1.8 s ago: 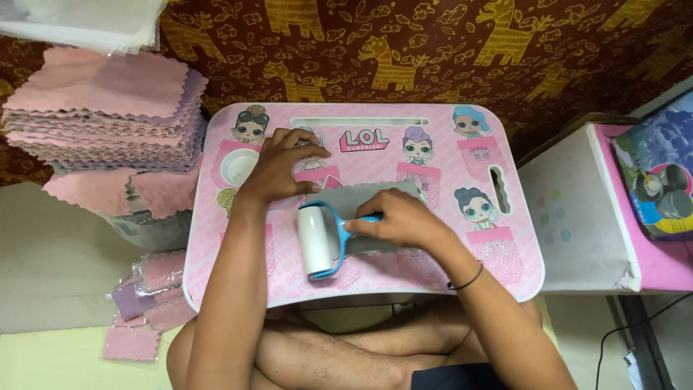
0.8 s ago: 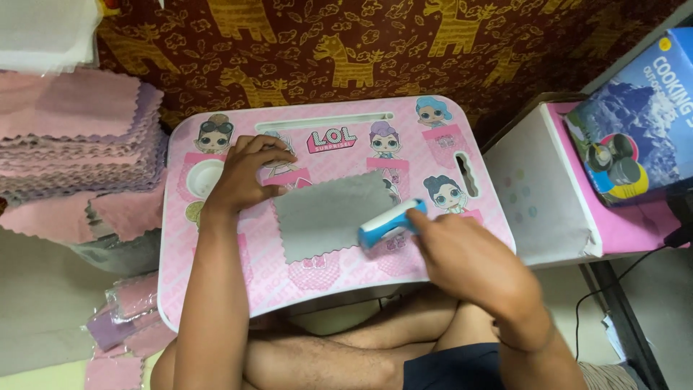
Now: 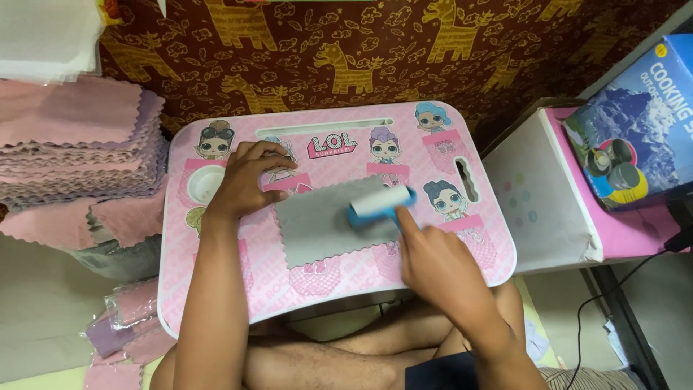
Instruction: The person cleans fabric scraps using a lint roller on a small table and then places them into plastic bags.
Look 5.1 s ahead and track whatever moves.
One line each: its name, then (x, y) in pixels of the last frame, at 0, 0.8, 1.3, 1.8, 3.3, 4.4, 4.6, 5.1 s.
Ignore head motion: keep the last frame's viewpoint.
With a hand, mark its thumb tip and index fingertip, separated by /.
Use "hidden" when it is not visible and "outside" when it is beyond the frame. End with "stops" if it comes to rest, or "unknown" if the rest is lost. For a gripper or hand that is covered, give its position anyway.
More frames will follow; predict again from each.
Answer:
blue-handled lint roller: (383, 207) (358, 225) (364, 237) (339, 197) (300, 216) (294, 231) (267, 199) (324, 191)
left hand: (288, 199)/(296, 169) (292, 201)/(294, 170) (290, 200)/(295, 171) (294, 195)/(294, 170) (263, 150)/(278, 161) (258, 147)/(277, 159) (243, 146)/(272, 153) (280, 170)/(283, 163)
right hand: (408, 241)/(402, 214) (386, 242)/(383, 230) (395, 280)/(388, 241) (364, 235)/(356, 204) (330, 261)/(319, 217) (327, 270)/(311, 225) (303, 223)/(288, 195) (370, 194)/(343, 178)

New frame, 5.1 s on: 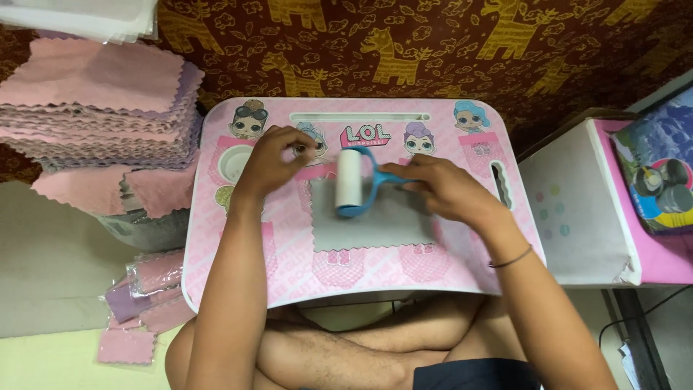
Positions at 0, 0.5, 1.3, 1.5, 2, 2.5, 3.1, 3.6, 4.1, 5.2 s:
blue-handled lint roller: (360, 180) (447, 192) (426, 217) (460, 194) (445, 140) stops
pink and grey scalloped cloth: (371, 214) (371, 214) (371, 214) (371, 214) (360, 190) (347, 192) (360, 163) (350, 152) (346, 157) (338, 172)
left hand: (314, 154)/(318, 147) (317, 169)/(319, 154) (328, 190)/(329, 157) (327, 187)/(328, 156) (314, 144)/(316, 133) (307, 135)/(312, 131) (284, 119)/(309, 141) (335, 155)/(314, 93) (313, 133)/(319, 133) (293, 159)/(312, 148)
right hand: (407, 187)/(381, 169) (536, 204)/(478, 175) (486, 222)/(449, 204) (519, 205)/(486, 187) (485, 157)/(467, 126) (348, 187)/(354, 162) (359, 151)/(346, 131) (357, 139)/(354, 126) (359, 150)/(354, 129) (375, 162)/(354, 163)

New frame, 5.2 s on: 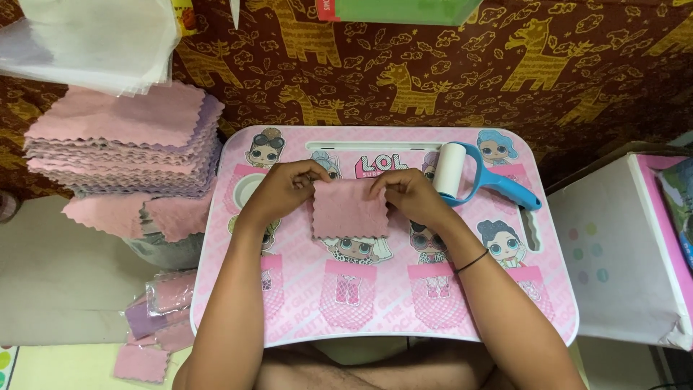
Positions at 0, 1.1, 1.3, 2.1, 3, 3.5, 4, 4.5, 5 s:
blue-handled lint roller: (463, 173) (463, 173) (463, 173) (355, 209) (394, 207) (364, 211) (344, 214) (398, 199) (360, 212)
pink and grey scalloped cloth: (350, 208) (355, 216) (360, 221) stops
left hand: (308, 190)/(327, 180) (313, 204)/(326, 193) (310, 207)/(330, 197) (323, 204)/(320, 200) (318, 205)/(321, 200) (308, 179)/(320, 180) (307, 181)/(321, 184) (316, 192)/(323, 191) (328, 205)/(331, 195)
right hand: (391, 195)/(369, 196) (519, 162)/(497, 149) (517, 170)/(508, 169) (383, 206)/(384, 209) (427, 202)/(424, 206) (390, 205)/(394, 208) (371, 206)/(375, 212) (431, 191)/(430, 196) (386, 203)/(386, 205)

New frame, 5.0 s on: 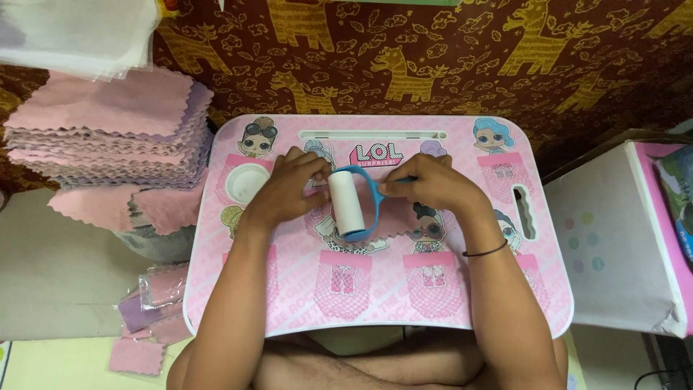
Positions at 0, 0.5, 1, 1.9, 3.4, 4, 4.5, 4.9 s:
blue-handled lint roller: (358, 202) (422, 192) (362, 213) (354, 203) (356, 220) (416, 187) (383, 194) (416, 186)
left hand: (326, 194)/(329, 183) (336, 191)/(331, 182) (323, 168)/(330, 179) (321, 159)/(336, 152) (333, 181)/(339, 152) (332, 180)/(340, 155) (326, 176)/(338, 154) (333, 179)/(341, 156)
right hand: (385, 191)/(385, 194) (453, 185)/(451, 193) (392, 205)/(391, 202) (379, 194)/(382, 198) (383, 213)/(383, 212) (447, 181)/(445, 182) (414, 184)/(413, 190) (443, 177)/(445, 182)

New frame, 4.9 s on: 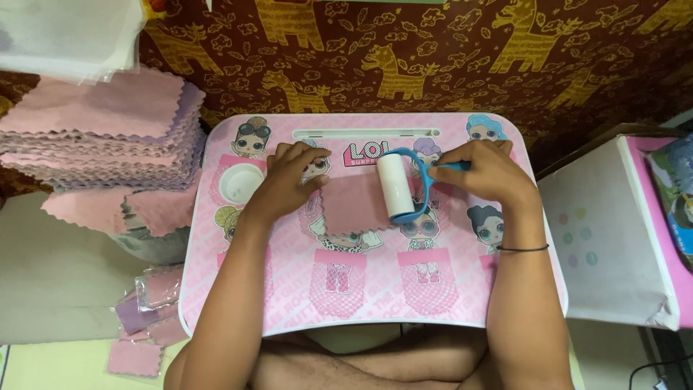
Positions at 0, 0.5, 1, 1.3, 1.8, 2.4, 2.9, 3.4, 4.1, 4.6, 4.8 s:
blue-handled lint roller: (407, 183) (333, 207) (435, 175) (440, 166) (447, 158) stops
pink and grey scalloped cloth: (357, 204) (357, 204) (357, 204) (357, 204) (361, 205) (361, 164) (349, 161) (353, 184) (353, 185) (362, 195) (362, 195)
left hand: (325, 177)/(332, 155) (309, 166)/(327, 154) (322, 177)/(329, 173) (333, 189)/(327, 179) (337, 187)/(334, 179) (328, 173)/(332, 171) (330, 170)/(321, 176) (316, 184)/(334, 174) (313, 181)/(327, 178) (310, 175)/(323, 169) (325, 182)/(336, 169)
right hand: (434, 174)/(436, 179) (360, 195)/(360, 198) (469, 167)/(467, 171) (472, 151)/(465, 149) (383, 183)/(367, 157) (377, 166)/(372, 154) (378, 170)/(366, 152) (375, 170)/(363, 174) (386, 171)/(370, 166) (424, 155)/(406, 135) (388, 184)/(367, 173)

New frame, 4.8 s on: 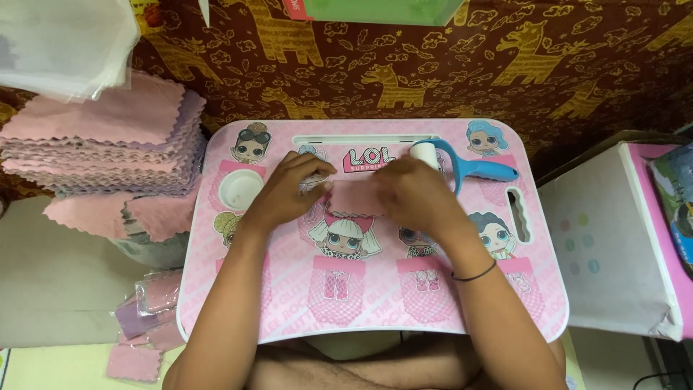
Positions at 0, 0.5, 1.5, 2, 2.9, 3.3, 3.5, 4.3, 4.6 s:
blue-handled lint roller: (445, 165) (445, 165) (381, 203) (399, 202) (389, 204) (363, 204) (351, 205) (425, 194) (430, 184)
left hand: (326, 188)/(336, 175) (337, 199)/(345, 184) (332, 198)/(323, 194) (337, 217)/(334, 204) (330, 206)/(330, 190) (318, 203)/(321, 182) (316, 201)/(322, 183) (337, 215)/(330, 196) (345, 210)/(346, 194)
right hand: (388, 191)/(367, 179) (471, 143)/(472, 141) (413, 194)/(414, 196) (428, 195)/(428, 198) (416, 193)/(417, 198) (395, 191)/(396, 199) (381, 194)/(381, 199) (460, 183)/(456, 187) (465, 177)/(470, 184)

